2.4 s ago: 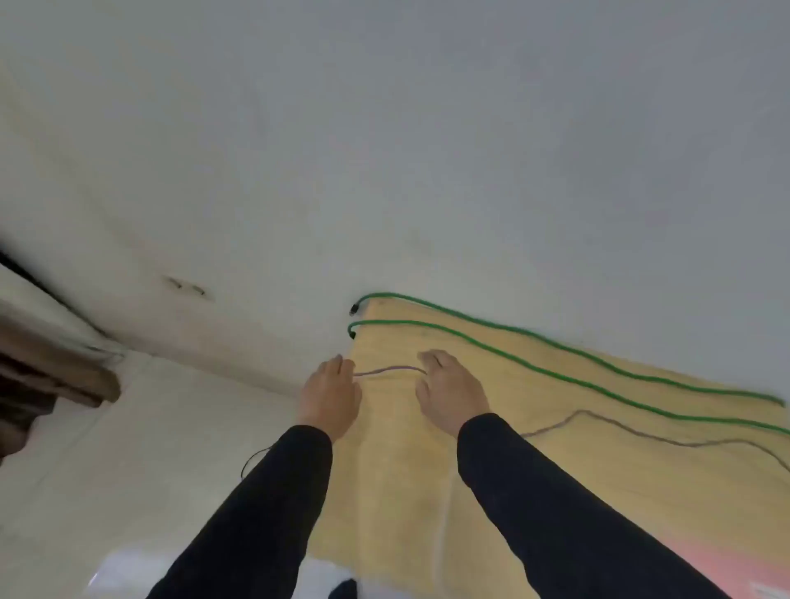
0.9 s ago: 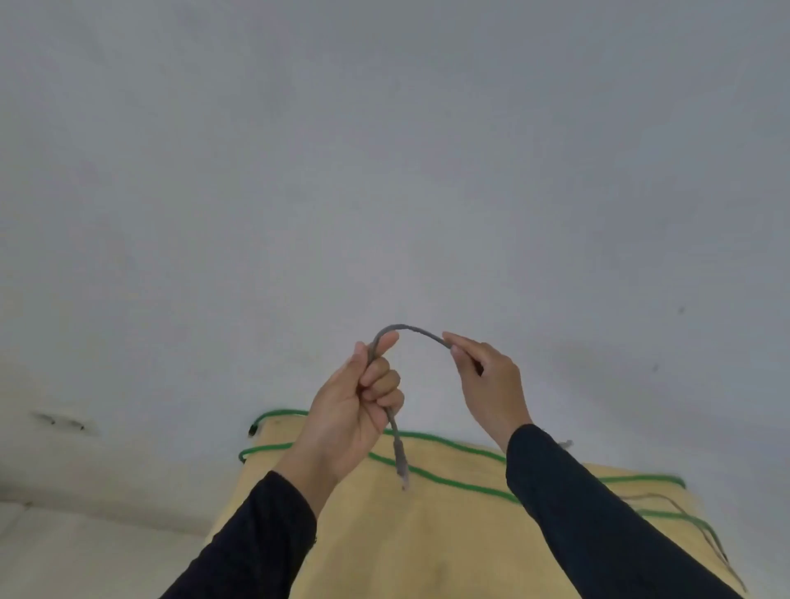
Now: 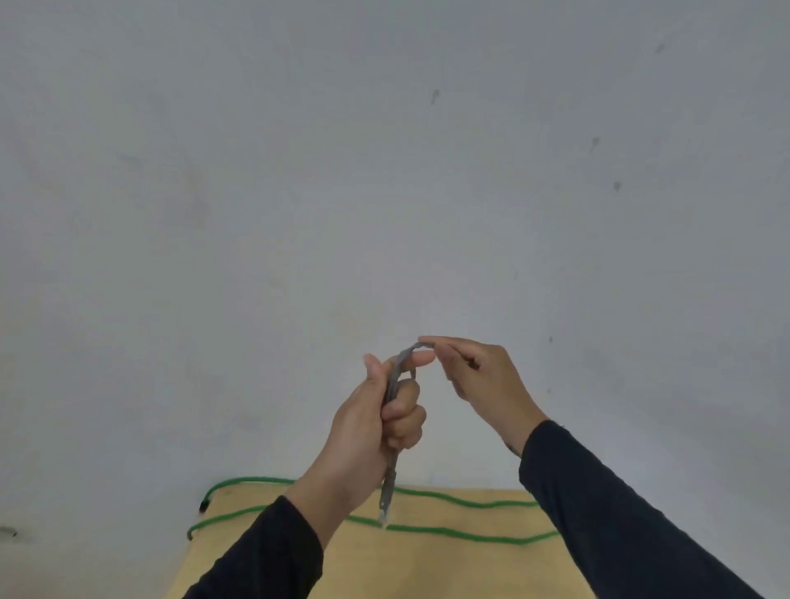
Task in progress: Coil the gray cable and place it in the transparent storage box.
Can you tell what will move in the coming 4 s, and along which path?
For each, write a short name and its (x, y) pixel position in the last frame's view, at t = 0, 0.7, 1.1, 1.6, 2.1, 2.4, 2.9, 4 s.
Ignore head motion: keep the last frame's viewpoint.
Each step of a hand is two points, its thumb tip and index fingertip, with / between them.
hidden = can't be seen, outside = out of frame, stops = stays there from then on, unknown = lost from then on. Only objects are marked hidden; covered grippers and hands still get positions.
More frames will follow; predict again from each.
gray ethernet cable: (397, 371) (394, 395) (348, 293) (375, 374) (362, 269) (307, 297) (391, 384) (370, 395)
left hand: (381, 352)/(439, 360) (390, 373)/(428, 383) (320, 272)/(380, 257) (369, 345)/(388, 402) (284, 244)/(352, 225) (309, 287)/(340, 281) (350, 342)/(409, 364) (322, 338)/(362, 378)
right hand: (434, 344)/(416, 338) (391, 356)/(396, 365) (391, 360)/(366, 376) (368, 364)/(380, 360) (392, 351)/(389, 354) (334, 395)/(344, 400) (387, 325)/(367, 311) (363, 360)/(339, 333)

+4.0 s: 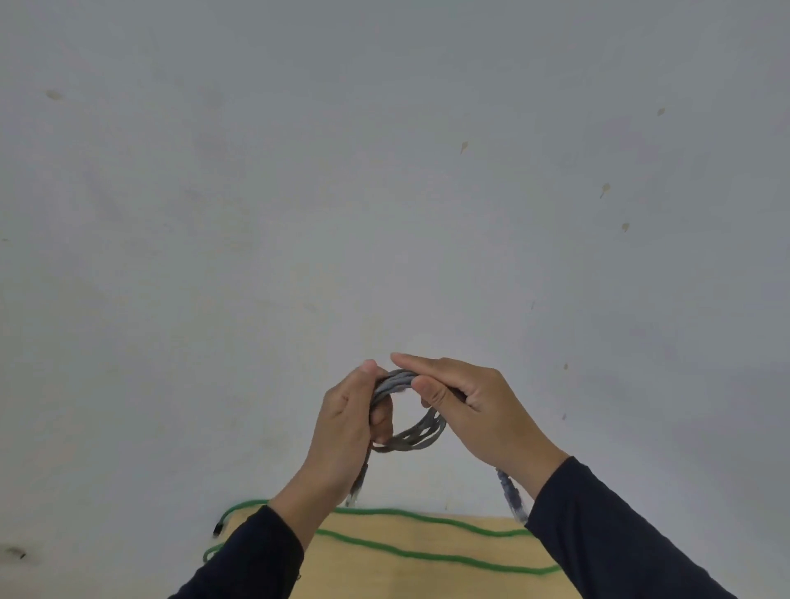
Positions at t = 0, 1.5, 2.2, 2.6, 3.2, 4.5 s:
gray ethernet cable: (409, 411) (391, 392) (384, 397) (374, 456) outside outside
left hand: (373, 357)/(406, 394) (358, 351)/(383, 344) (351, 370)/(369, 349) (341, 433)/(349, 407) outside outside
right hand: (415, 376)/(391, 352) (421, 375)/(404, 363) (410, 399)/(401, 362) (397, 460)/(392, 423) outside outside

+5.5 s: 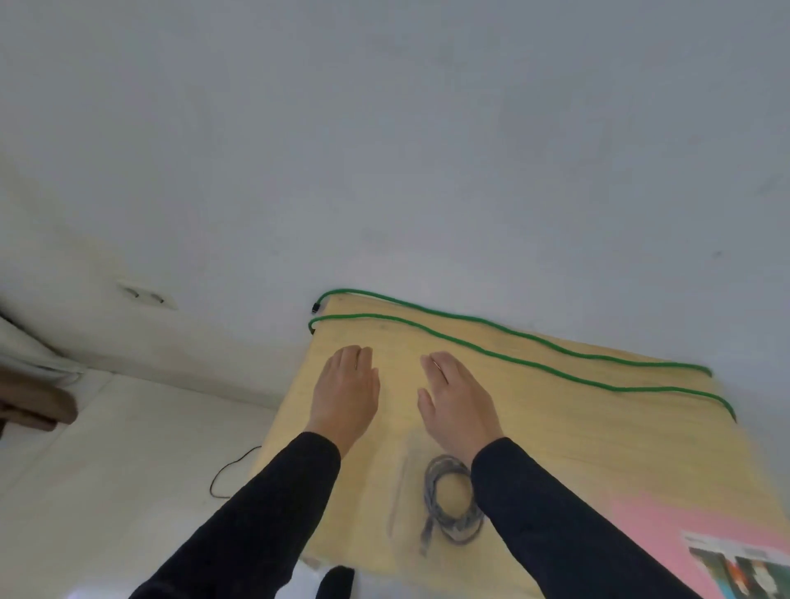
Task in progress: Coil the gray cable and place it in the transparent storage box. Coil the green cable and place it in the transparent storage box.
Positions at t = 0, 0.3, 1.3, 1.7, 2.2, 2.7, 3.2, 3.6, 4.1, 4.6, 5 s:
green ethernet cable: (518, 362) (518, 362) (454, 231) (496, 256) (586, 232) (567, 191) (539, 198) (558, 215) (522, 156) (511, 173) (523, 201)
left hand: (371, 376)/(365, 363) (321, 342)/(322, 321) (382, 202)/(391, 212) (480, 122)/(507, 108) (648, 219)/(678, 225) (625, 109)/(688, 99) (608, 154)/(638, 155) (632, 134)/(695, 147) (574, 63)/(638, 35) (557, 97)/(605, 99) (576, 118)/(611, 145)
right hand: (422, 388)/(428, 357) (374, 334)/(375, 312) (448, 207)/(446, 181) (521, 261)/(512, 228) (666, 204)/(660, 178) (643, 147)/(638, 117) (626, 162)/(618, 168) (704, 85)/(663, 94) (624, 142)/(596, 129) (601, 177)/(583, 176) (669, 142)/(637, 148)

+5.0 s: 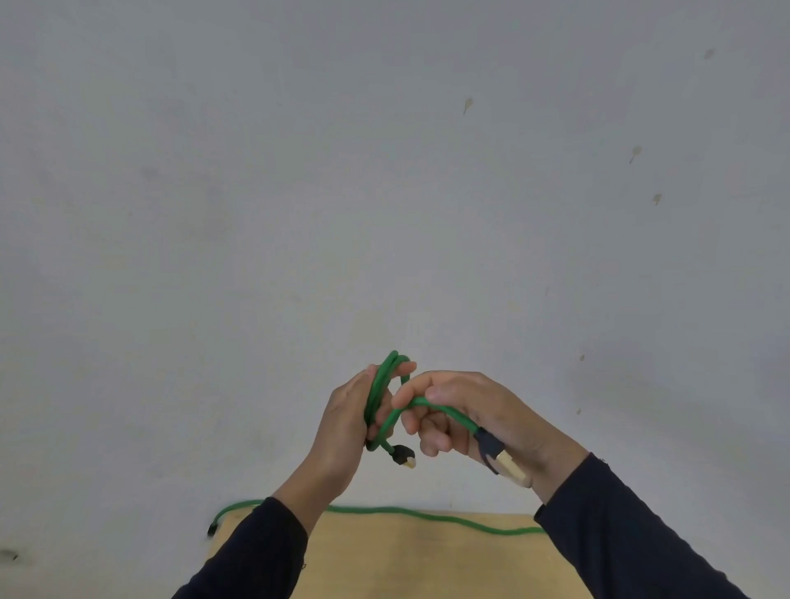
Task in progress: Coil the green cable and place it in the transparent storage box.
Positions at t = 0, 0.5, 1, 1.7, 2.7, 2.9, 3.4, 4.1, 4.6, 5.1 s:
green ethernet cable: (388, 398) (399, 410) (403, 394) (397, 426) (407, 430) (411, 427) (409, 388) outside outside outside
left hand: (373, 361)/(413, 374) (390, 375)/(400, 416) (375, 352)/(399, 374) (380, 363)/(415, 366) (399, 368)/(428, 343) (397, 363)/(428, 336) (375, 348)/(401, 326) (394, 543)/(409, 519) outside outside
right hand: (420, 400)/(394, 411) (405, 386)/(393, 354) (413, 368)/(404, 334) (428, 362)/(417, 356) (450, 347)/(439, 346) (449, 345)/(438, 345) (427, 363)/(412, 350) (441, 556)/(420, 524) outside outside

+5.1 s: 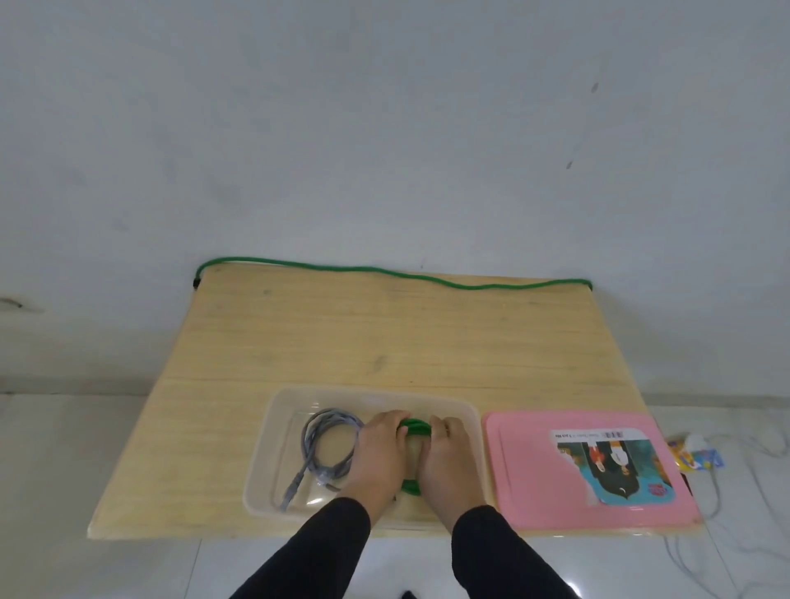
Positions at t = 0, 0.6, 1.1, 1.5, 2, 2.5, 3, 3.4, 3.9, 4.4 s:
green ethernet cable: (413, 455) (400, 464) hidden hidden hidden hidden hidden hidden hidden hidden
green ethernet cable: (397, 274) (397, 274) (397, 274) (397, 274) (380, 284) (392, 241) (367, 105) (352, 194) (425, 138) (302, 61)
left hand: (400, 416)/(405, 401) (364, 415)/(364, 390) (183, 288)/(187, 274) (209, 261)/(217, 256) (208, 269)/(218, 264) (188, 168)/(204, 168) (251, 31)/(276, 18) (291, 27)/(328, 10) (344, 18)/(425, 51) outside
right hand: (429, 439)/(429, 413) (405, 429)/(404, 393) (281, 296)/(280, 271) (257, 274)/(255, 256) (246, 269)/(250, 270) (257, 163)/(250, 152) (382, 127)/(362, 91) (376, 180)/(353, 162) outside (333, 133)/(307, 110)

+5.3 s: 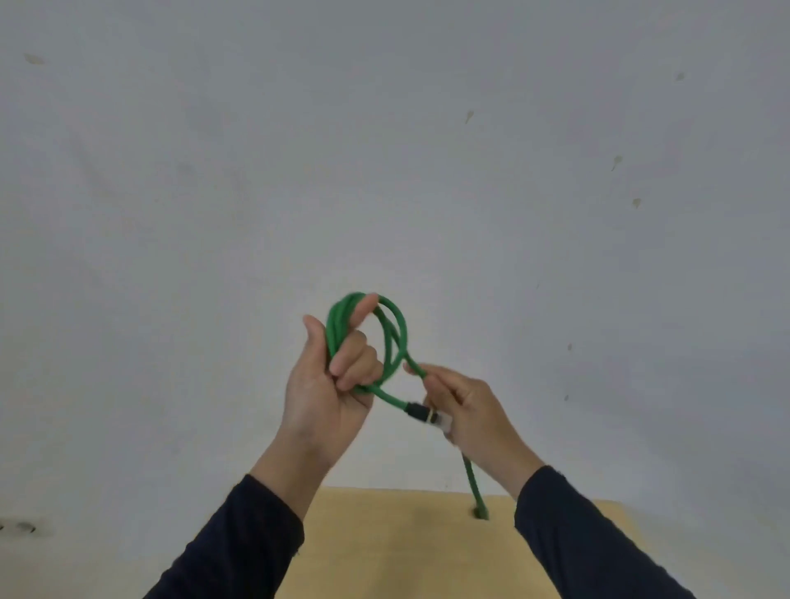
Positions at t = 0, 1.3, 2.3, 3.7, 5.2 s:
green ethernet cable: (373, 342) (401, 392) (408, 401) (416, 554) outside
left hand: (319, 312)/(383, 302) (369, 353)/(397, 340) (385, 364)/(412, 352) (389, 515)/(400, 489) outside
right hand: (424, 375)/(401, 371) (430, 356)/(403, 344) (452, 365)/(437, 353) (428, 537)/(428, 490) outside

